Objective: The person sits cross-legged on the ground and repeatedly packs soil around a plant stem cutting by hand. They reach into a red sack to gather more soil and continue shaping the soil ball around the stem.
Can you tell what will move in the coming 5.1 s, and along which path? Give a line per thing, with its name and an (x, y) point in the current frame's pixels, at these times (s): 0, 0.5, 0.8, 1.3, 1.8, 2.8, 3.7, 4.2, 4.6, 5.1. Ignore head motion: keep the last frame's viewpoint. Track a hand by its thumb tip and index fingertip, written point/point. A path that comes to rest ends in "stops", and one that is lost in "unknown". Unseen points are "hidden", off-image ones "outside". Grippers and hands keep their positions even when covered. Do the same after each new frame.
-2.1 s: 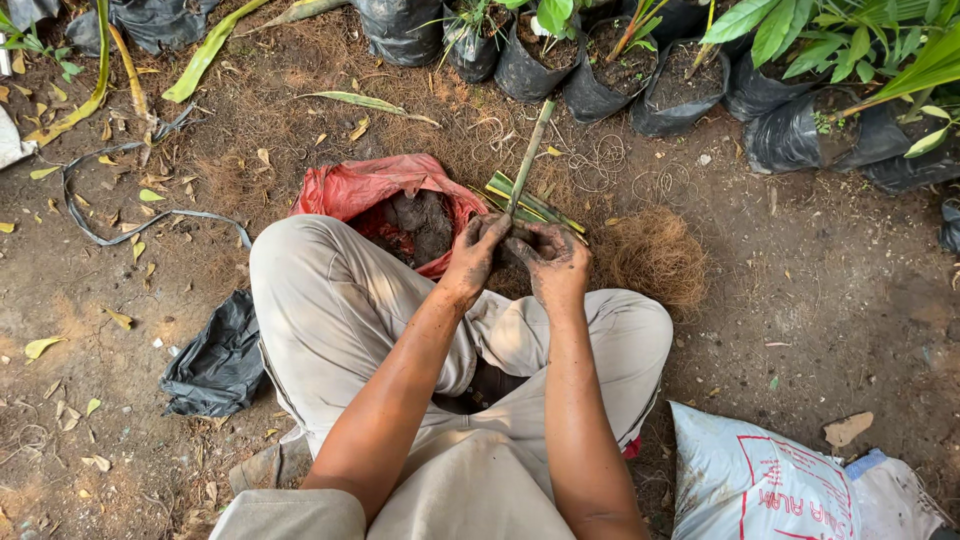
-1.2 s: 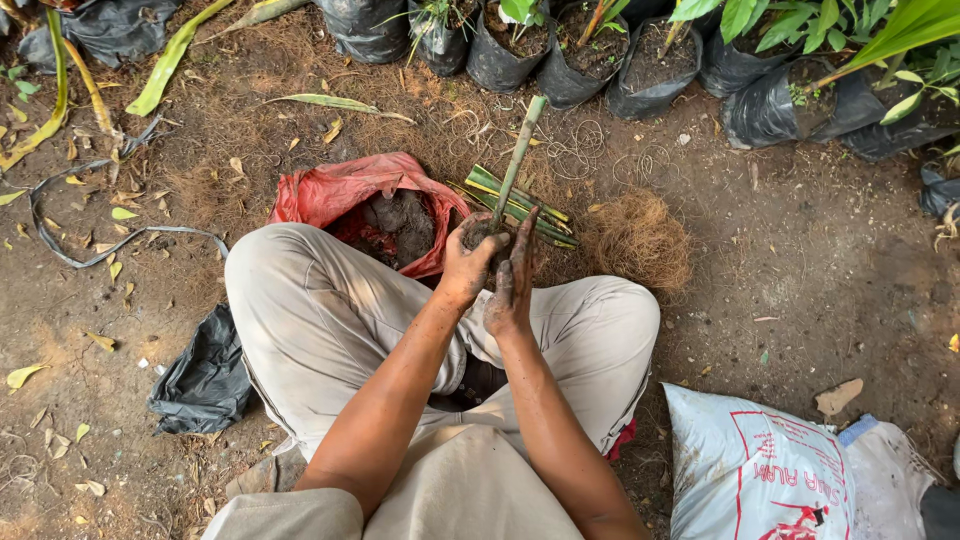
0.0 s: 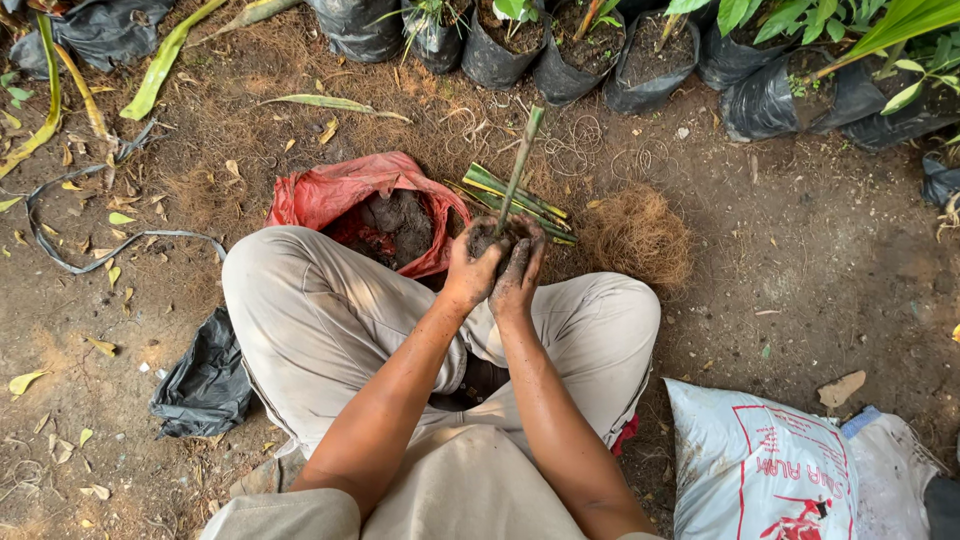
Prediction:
soil ball with green plant cutting: (497, 234) (511, 241) (511, 240) (504, 237) (513, 241) (505, 253) (496, 272) (496, 254) stops
left hand: (506, 245)/(502, 228) (494, 233)/(502, 218) (494, 234)/(497, 214) (487, 230)/(499, 218) (502, 229)/(503, 225) (502, 235)/(506, 227) (495, 256)/(495, 239) (491, 236)/(499, 232) (497, 248)/(503, 239) (494, 236)/(503, 235)
right hand: (526, 242)/(519, 219) (524, 239)/(512, 223) (503, 239)/(512, 226) (512, 235)/(511, 216) (521, 230)/(510, 214) (534, 235)/(521, 215) (462, 287)/(519, 214) (468, 273)/(504, 223) (466, 274)/(496, 239) (475, 278)/(505, 233)

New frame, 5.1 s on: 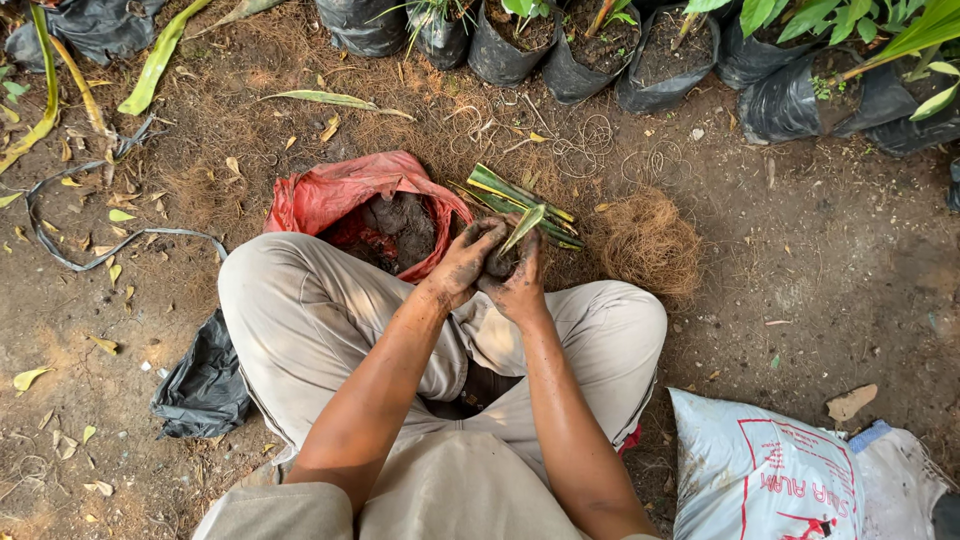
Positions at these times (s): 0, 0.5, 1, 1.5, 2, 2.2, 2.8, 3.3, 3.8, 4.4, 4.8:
left hand: (499, 229)/(508, 228) (502, 226)/(510, 224) (503, 218)/(514, 218) (488, 210)/(501, 211) (495, 221)/(504, 212) (501, 226)/(504, 218) (504, 230)/(517, 229) (502, 235)/(505, 227) (500, 239)/(506, 238) (506, 234)/(508, 222) (507, 252)/(502, 243)
right hand: (478, 273)/(510, 226) (520, 241)/(520, 222) (523, 235)/(520, 212) (499, 262)/(508, 220) (477, 273)/(511, 222) (477, 277)/(500, 227) (482, 265)/(505, 225) (482, 266)/(500, 231) (472, 271)/(509, 227) (487, 258)/(522, 206) (481, 264)/(508, 229)

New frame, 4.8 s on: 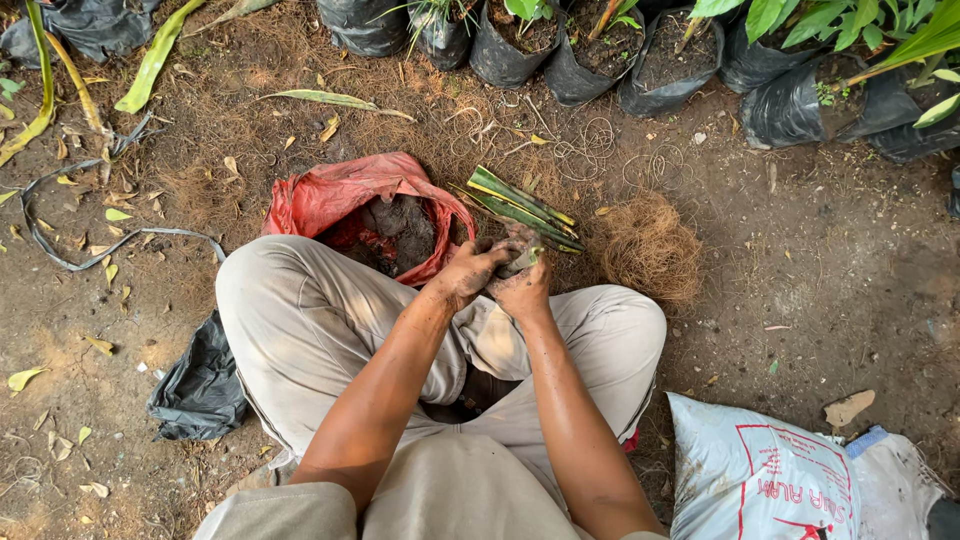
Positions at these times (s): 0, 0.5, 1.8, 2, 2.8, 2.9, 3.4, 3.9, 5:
left hand: (506, 252)/(502, 242) (504, 239)/(516, 241) (499, 231)/(498, 215) (506, 235)/(504, 216) (504, 244)/(510, 232) (500, 234)/(506, 225) (503, 250)/(502, 239) (495, 240)/(499, 231) (501, 234)/(517, 241)
right hand: (481, 264)/(508, 228) (486, 265)/(533, 218) (488, 257)/(553, 218) (492, 261)/(555, 220) (478, 274)/(523, 236) (482, 269)/(541, 223) (473, 274)/(499, 240) (480, 270)/(524, 222) (476, 273)/(502, 236)

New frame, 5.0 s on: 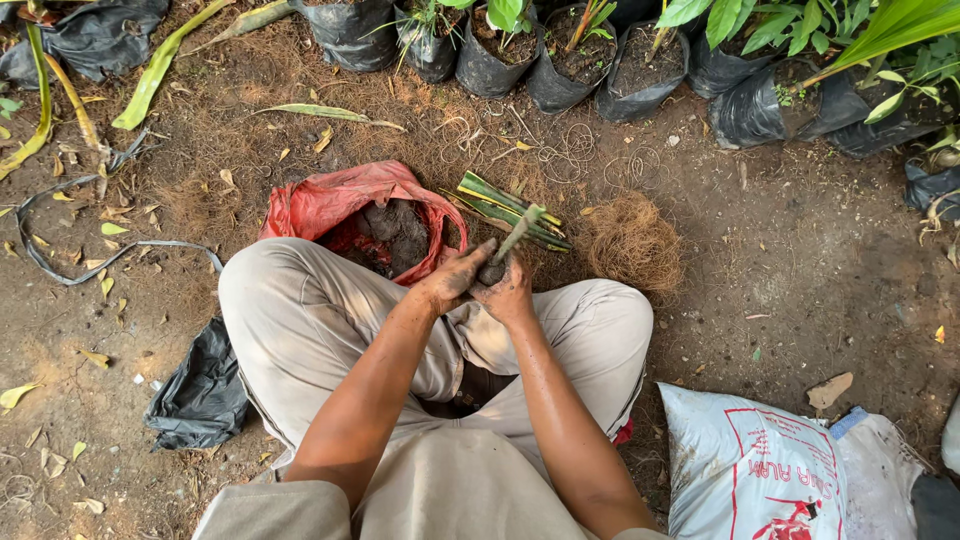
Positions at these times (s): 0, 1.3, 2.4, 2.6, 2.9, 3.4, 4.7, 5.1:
soil ball with green plant cutting: (494, 266) (479, 257) (473, 261) (476, 259) (479, 262) (483, 250) (482, 243) (488, 239)
left hand: (489, 242)/(504, 248) (473, 235)/(490, 242) (473, 242)/(482, 242) (470, 242)/(479, 239) (469, 249)/(486, 250) (478, 232)/(488, 229) (488, 217)/(496, 218) (480, 219)/(501, 223)
right hand: (466, 280)/(489, 243) (458, 277)/(480, 233) (454, 278)/(484, 232) (456, 278)/(494, 231) (457, 276)/(483, 240) (459, 261)/(485, 222) (458, 251)/(505, 195) (460, 252)/(520, 190)

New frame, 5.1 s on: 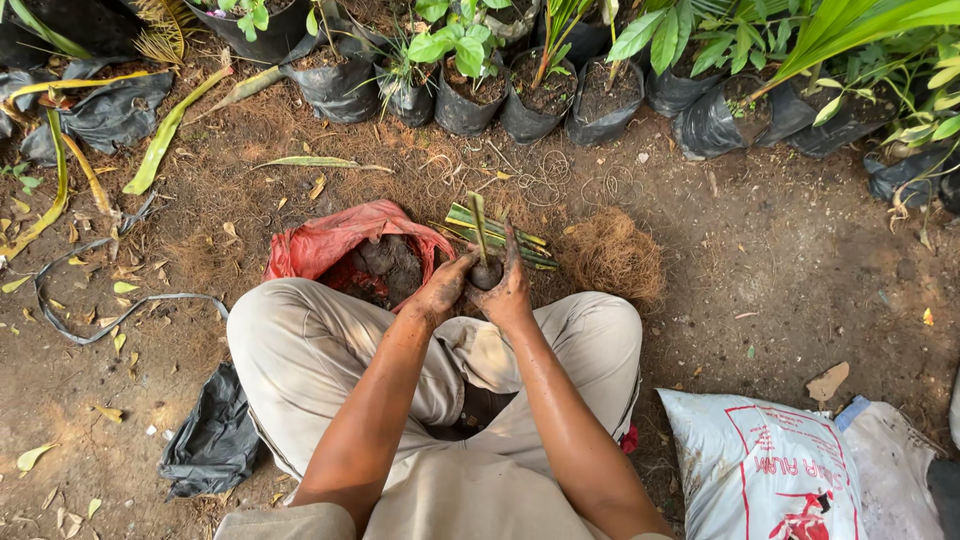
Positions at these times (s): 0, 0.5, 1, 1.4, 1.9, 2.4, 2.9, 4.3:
soil ball with green plant cutting: (485, 268) (490, 281) (490, 288) (490, 290) (483, 297) (489, 298) (483, 300) (495, 299)
left hand: (476, 251)/(495, 253) (480, 264)/(492, 260) (486, 274)/(495, 267) (483, 268)/(484, 262) (482, 268)/(488, 263) (484, 270)/(492, 267) (480, 277)/(488, 275) (478, 291)/(483, 272)
right hand: (460, 283)/(510, 222) (473, 285)/(520, 231) (474, 292)/(501, 242) (468, 297)/(486, 265) (461, 308)/(481, 268) (465, 294)/(487, 258) (463, 307)/(504, 255) (469, 312)/(488, 280)

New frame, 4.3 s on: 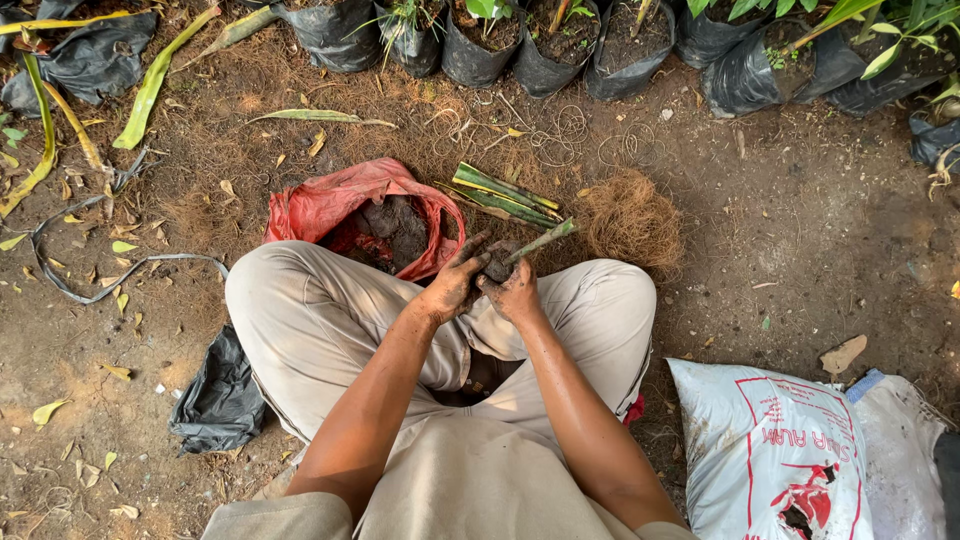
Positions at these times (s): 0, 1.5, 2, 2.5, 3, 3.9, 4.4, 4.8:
left hand: (483, 256)/(489, 236) (479, 242)/(490, 232) (495, 251)/(499, 244) (490, 259)/(497, 241) (484, 244)/(496, 247) stops
right hand: (473, 277)/(493, 244) (465, 282)/(483, 233) (461, 291)/(478, 239) (471, 283)/(496, 227) (478, 284)/(500, 241) (481, 259)/(502, 226) (476, 269)/(496, 229) (480, 265)/(503, 223)

